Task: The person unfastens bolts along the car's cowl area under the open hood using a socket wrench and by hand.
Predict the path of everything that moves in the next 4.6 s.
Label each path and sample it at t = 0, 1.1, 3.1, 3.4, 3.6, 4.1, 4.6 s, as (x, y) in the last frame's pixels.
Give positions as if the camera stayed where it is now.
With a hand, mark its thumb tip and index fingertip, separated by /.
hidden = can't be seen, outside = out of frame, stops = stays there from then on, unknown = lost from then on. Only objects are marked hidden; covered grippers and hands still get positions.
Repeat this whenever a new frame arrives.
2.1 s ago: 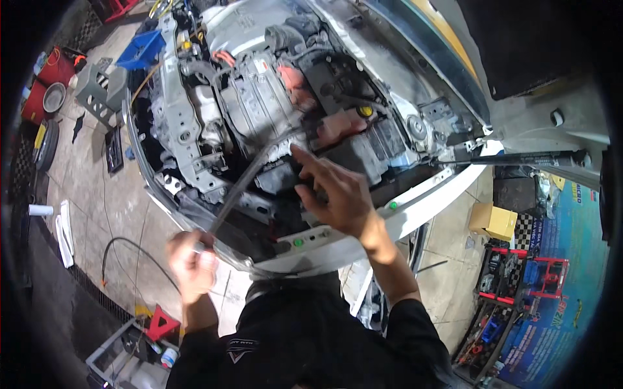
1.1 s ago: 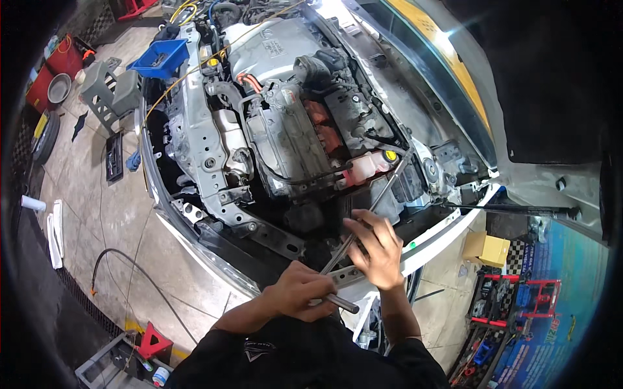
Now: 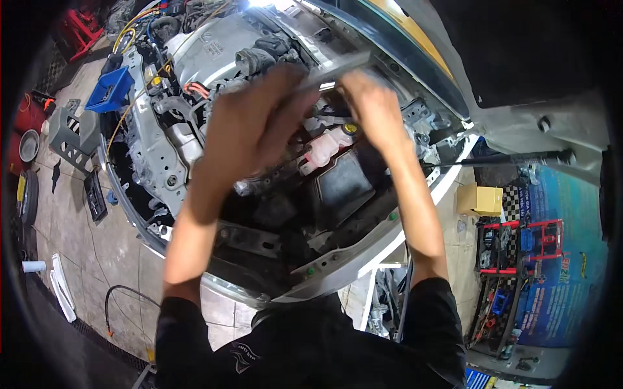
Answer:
long chrome T-handle socket wrench: (324, 84) (355, 37) (345, 42) (352, 29) (355, 20) (351, 15) (342, 19)
left hand: (310, 101)/(305, 84) (362, 18)/(368, 19) (345, 20)/(357, 18) (331, 17)/(331, 9) (364, 35)/(354, 21) (356, 23)/(352, 20) (354, 27)/(349, 18)
right hand: (351, 94)/(343, 85) (352, 47)/(353, 43) (354, 50)/(355, 48) (346, 45)/(353, 44) (350, 46)/(356, 46) (351, 48)/(354, 46) (348, 48)/(350, 45)

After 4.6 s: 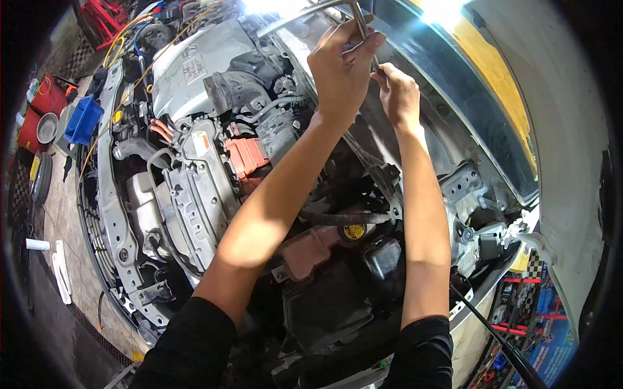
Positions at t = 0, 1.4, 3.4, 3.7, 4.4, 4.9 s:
long chrome T-handle socket wrench: (361, 23) (375, 29) (335, 58) (355, 30) (406, 44) (382, 42)
left hand: (379, 37)/(369, 20) (384, 28)/(374, 24) (357, 35)/(343, 19) (374, 37)/(366, 31) (382, 45)/(374, 51) (356, 16)/(359, 14)
right hand: (374, 73)/(378, 69) (371, 67)/(384, 65) (370, 62)/(381, 62) (373, 70)/(378, 62) (391, 76)/(402, 48) (411, 47)/(396, 6)

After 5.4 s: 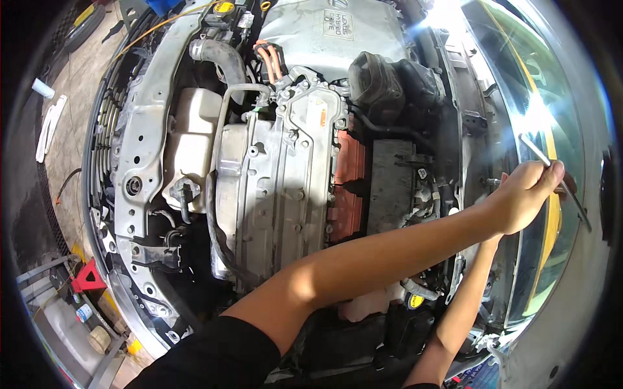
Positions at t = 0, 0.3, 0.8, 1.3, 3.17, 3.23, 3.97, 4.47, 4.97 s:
long chrome T-handle socket wrench: (547, 167) (561, 188) (553, 214) (516, 167) (509, 192) (510, 192) (514, 195) (520, 202) (520, 203)
left hand: (565, 173)/(552, 191) (575, 156)/(556, 193) (587, 167)/(562, 211) (561, 191)/(572, 173) (554, 216)/(551, 200) (547, 217)/(547, 193) (539, 236)/(543, 186) (545, 243)/(549, 204) (546, 246)/(552, 201)
right hand: (550, 191)/(549, 179) (529, 183)/(528, 169) (499, 188)/(510, 178) (504, 186)/(507, 187) (483, 182)/(489, 179) (479, 180)/(486, 180) (472, 182)/(478, 182) (483, 177)/(488, 176) (484, 186)/(488, 185)

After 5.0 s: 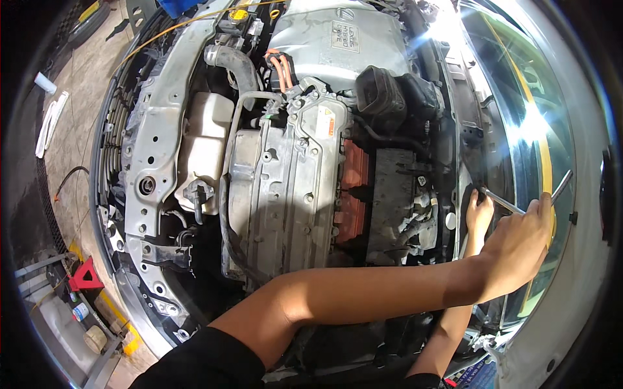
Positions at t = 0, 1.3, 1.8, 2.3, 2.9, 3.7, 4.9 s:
long chrome T-handle socket wrench: (508, 205) (509, 205) (508, 204) (506, 204) (506, 204) (510, 171) (497, 153)
left hand: (532, 243)/(536, 203) (533, 241)/(537, 203) (532, 240)/(537, 204) (531, 240)/(536, 201) (531, 241)/(537, 199) (533, 203)/(538, 182) (545, 170)/(559, 152)
right hand: (474, 190)/(478, 190) (476, 189)/(478, 189) (476, 190)/(479, 189) (475, 188)/(476, 189) (476, 193)/(479, 191) (478, 188)/(478, 181) (470, 177)/(474, 175)

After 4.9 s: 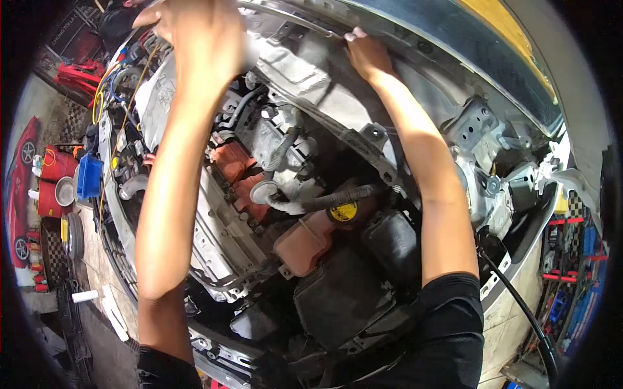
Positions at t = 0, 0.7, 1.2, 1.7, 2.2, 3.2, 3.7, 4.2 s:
long chrome T-handle socket wrench: (282, 17) (281, 11) (276, 12) (277, 28) (279, 16) (268, 30) (262, 32) (278, 25)
left hand: outside (194, 6)/outside outside (238, 23)/(243, 17) (190, 15)/outside (175, 53)/(204, 39) (183, 18)/(178, 13) (193, 33)/(220, 12)

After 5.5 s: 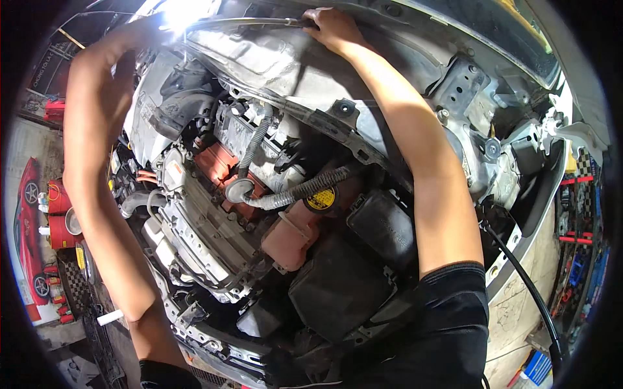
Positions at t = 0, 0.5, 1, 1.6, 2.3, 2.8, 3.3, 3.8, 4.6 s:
long chrome T-handle socket wrench: (224, 21) (212, 35) (228, 32) (211, 30) (217, 16) (218, 24) (207, 35) (219, 21) (161, 366)
left hand: (132, 62)/(152, 32) (125, 37)/(133, 35) (146, 81)/(172, 52) (117, 68)/(149, 56) (121, 62)/(124, 28) (131, 51)/(125, 19) (88, 62)/(115, 33) (146, 25)/(147, 9) outside
right hand: (305, 31)/(306, 17) (303, 30)/(309, 22) (301, 30)/(307, 20) (291, 31)/(307, 25) (292, 28)/(301, 24) (314, 26)/(316, 13) (304, 32)/(301, 19) (305, 28)/(306, 20) (180, 349)/(181, 341)

